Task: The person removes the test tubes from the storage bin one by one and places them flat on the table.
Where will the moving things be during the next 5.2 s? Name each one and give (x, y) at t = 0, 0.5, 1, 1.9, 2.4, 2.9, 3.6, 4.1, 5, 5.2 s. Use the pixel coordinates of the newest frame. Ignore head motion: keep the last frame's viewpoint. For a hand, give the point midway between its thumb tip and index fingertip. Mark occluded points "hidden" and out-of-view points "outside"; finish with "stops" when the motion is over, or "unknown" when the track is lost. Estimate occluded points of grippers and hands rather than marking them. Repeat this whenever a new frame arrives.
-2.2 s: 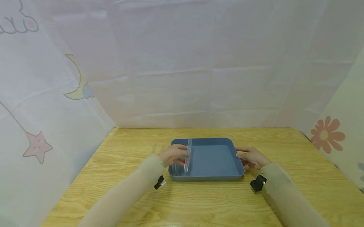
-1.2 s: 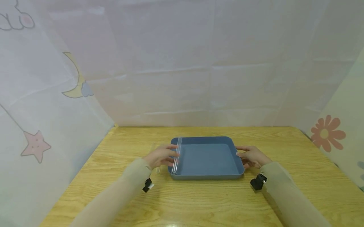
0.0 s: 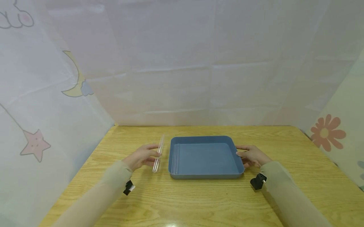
clear test tube: (159, 154) (154, 153) (148, 154) (140, 155) stops
left hand: (164, 151) (158, 151) (153, 152) (145, 153) (143, 153) (142, 153) (143, 153) stops

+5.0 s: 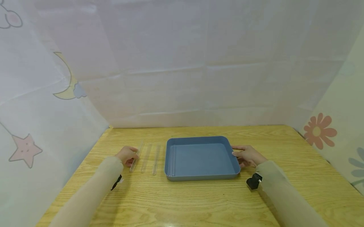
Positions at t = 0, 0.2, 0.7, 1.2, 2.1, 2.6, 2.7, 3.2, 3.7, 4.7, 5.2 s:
left hand: (141, 155) (141, 156) (141, 156) (138, 156) (133, 155) (139, 153) (140, 153) (150, 155) (159, 155) (173, 155) (176, 155)

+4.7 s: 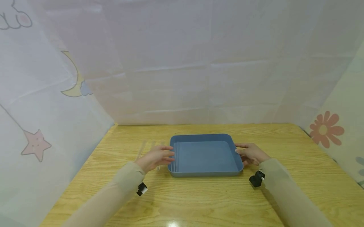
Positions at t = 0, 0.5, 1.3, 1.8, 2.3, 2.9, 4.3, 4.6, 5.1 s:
clear test tube: (178, 158) (178, 158) (178, 158) (178, 158) (184, 157) (187, 156) (189, 154) stops
left hand: (176, 152) (179, 152) (183, 153) (184, 154) (186, 154) (192, 158) (194, 157) stops

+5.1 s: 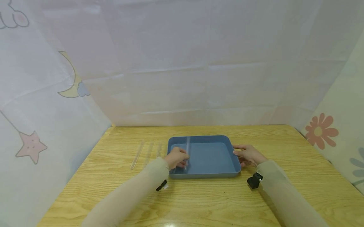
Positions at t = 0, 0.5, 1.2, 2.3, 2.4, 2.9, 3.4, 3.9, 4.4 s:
clear test tube: (187, 154) (185, 153) (179, 152) (169, 151) (168, 151) (163, 152) (157, 151) (152, 152) (147, 153)
left hand: (192, 156) (189, 153) (183, 152) (172, 153) (171, 153) (166, 154) (160, 152) (154, 154) (149, 155)

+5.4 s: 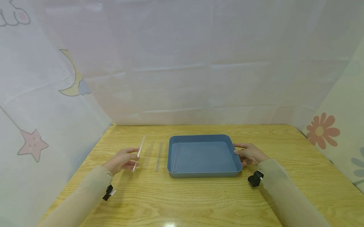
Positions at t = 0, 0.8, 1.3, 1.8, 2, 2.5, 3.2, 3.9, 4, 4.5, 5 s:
clear test tube: (139, 154) (133, 154) (129, 153) (128, 152) (128, 152) (128, 153) (129, 153) (129, 154) (130, 154) (134, 151) (134, 151)
left hand: (141, 155) (135, 155) (132, 154) stops

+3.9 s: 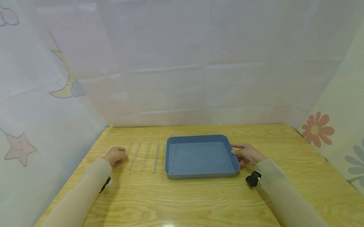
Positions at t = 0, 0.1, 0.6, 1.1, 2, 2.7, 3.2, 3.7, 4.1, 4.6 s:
left hand: (129, 155) (129, 155) (128, 154) (127, 154) (129, 154) (137, 155) (145, 156) (153, 155) (159, 154) (168, 153)

